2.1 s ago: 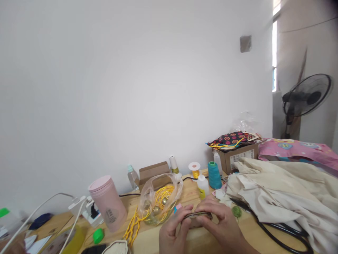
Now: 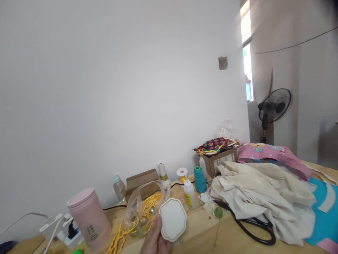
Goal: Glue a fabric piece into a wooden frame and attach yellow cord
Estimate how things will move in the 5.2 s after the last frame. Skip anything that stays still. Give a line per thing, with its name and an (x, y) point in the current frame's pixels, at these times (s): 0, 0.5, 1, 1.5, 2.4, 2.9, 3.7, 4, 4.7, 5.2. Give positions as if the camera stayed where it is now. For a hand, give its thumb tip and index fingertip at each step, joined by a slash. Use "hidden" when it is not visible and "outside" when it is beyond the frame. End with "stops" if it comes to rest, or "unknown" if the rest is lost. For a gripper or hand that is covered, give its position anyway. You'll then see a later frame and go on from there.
scalloped wooden frame with white fabric: (173, 219) (175, 219) (173, 222) (178, 219) (179, 221) (179, 215) (178, 207) (179, 208) (180, 209) (177, 208)
left hand: (166, 217)/(164, 206) (167, 217)/(164, 203) (165, 215)/(167, 207) (165, 214)/(171, 209) (167, 217)/(173, 211) (172, 220)/(175, 218) (175, 222)/(177, 216) (176, 222)/(177, 217) (182, 226)/(178, 216) (175, 221)/(176, 215)

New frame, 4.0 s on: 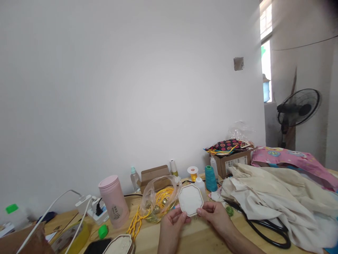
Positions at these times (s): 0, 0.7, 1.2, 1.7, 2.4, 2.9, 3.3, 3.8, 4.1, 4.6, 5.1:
scalloped wooden frame with white fabric: (191, 200) (192, 201) (189, 199) (190, 200) (191, 216) (195, 225) (198, 231) (197, 227) (194, 223) (191, 221) (192, 227)
left hand: (188, 211)/(188, 208) (193, 215)/(189, 207) (187, 211)/(187, 206) (188, 211)/(189, 207) (180, 207)/(184, 203) (185, 209)/(189, 208) (189, 212)/(195, 217) (189, 211)/(191, 210) (187, 210)/(190, 207) (186, 208)/(190, 201) (179, 206)/(188, 199)
right hand: (197, 210)/(195, 211) (194, 214)/(194, 211) (198, 201)/(204, 217) (200, 198)/(205, 212) (198, 204)/(196, 216) (197, 204)/(193, 211) (194, 207)/(194, 215) (195, 206)/(191, 209) (194, 208)/(190, 205) (189, 237)/(182, 214) (193, 210)/(189, 211)

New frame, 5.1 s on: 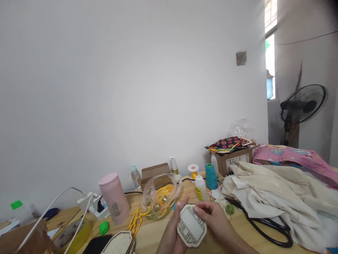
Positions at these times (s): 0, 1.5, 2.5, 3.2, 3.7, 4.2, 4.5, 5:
scalloped wooden frame with white fabric: (192, 225) (190, 221) (189, 199) (185, 203) (183, 208) (190, 195) (186, 202) (185, 217)
left hand: (178, 203)/(188, 197) (182, 205)/(186, 201) (188, 209)/(191, 211) (185, 205)/(187, 204) (167, 199)/(176, 201) (172, 201)/(174, 202) (186, 209)/(183, 192) (170, 202)/(193, 201)
right hand: (192, 208)/(188, 208) (192, 209)/(187, 211) (195, 205)/(195, 211) (191, 215)/(188, 209) (190, 217)/(188, 218) (194, 206)/(192, 203) (193, 214)/(187, 204) (196, 203)/(191, 198)

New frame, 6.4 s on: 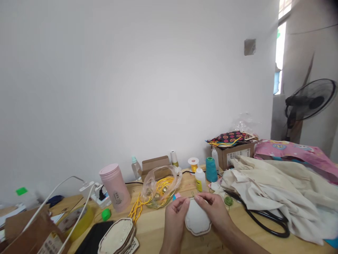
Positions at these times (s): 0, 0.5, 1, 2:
scalloped wooden frame with white fabric: (197, 217) (197, 216) (199, 210) (192, 193)
right hand: (195, 197)/(193, 200) (194, 198)/(194, 204) (199, 190)/(197, 198) (201, 188)/(201, 202)

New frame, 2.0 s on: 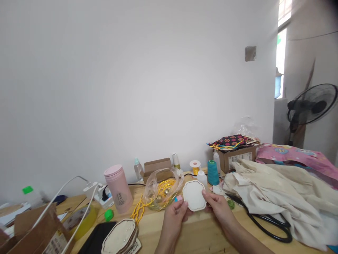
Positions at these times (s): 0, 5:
scalloped wooden frame with white fabric: (194, 195) (190, 212)
left hand: (189, 201)/(192, 198) (179, 198)/(187, 208)

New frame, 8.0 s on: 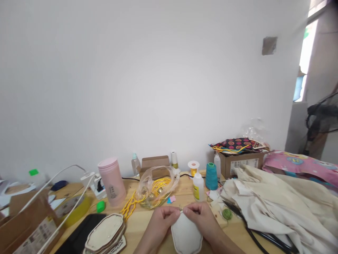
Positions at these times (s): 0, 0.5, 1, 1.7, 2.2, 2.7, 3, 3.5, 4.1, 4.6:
scalloped wooden frame with white fabric: (186, 234) (183, 221) (181, 221) (181, 217) (183, 213) (181, 216) stops
left hand: (182, 211)/(184, 216) (176, 205)/(181, 210) (175, 203)/(180, 207) (177, 211)/(180, 204) (177, 212)/(177, 200) (177, 201)/(180, 202) (174, 198)/(180, 201) (166, 196)/(168, 196) (162, 198)/(160, 192) (163, 198)/(161, 191)
right hand: (182, 209)/(183, 218) (186, 200)/(185, 214) (186, 200)/(185, 212) (188, 199)/(183, 206) (189, 196)/(184, 202) (187, 199)/(183, 206) (187, 200)/(182, 206) (188, 198)/(183, 204) (188, 199)/(184, 206) (187, 199)/(184, 207)

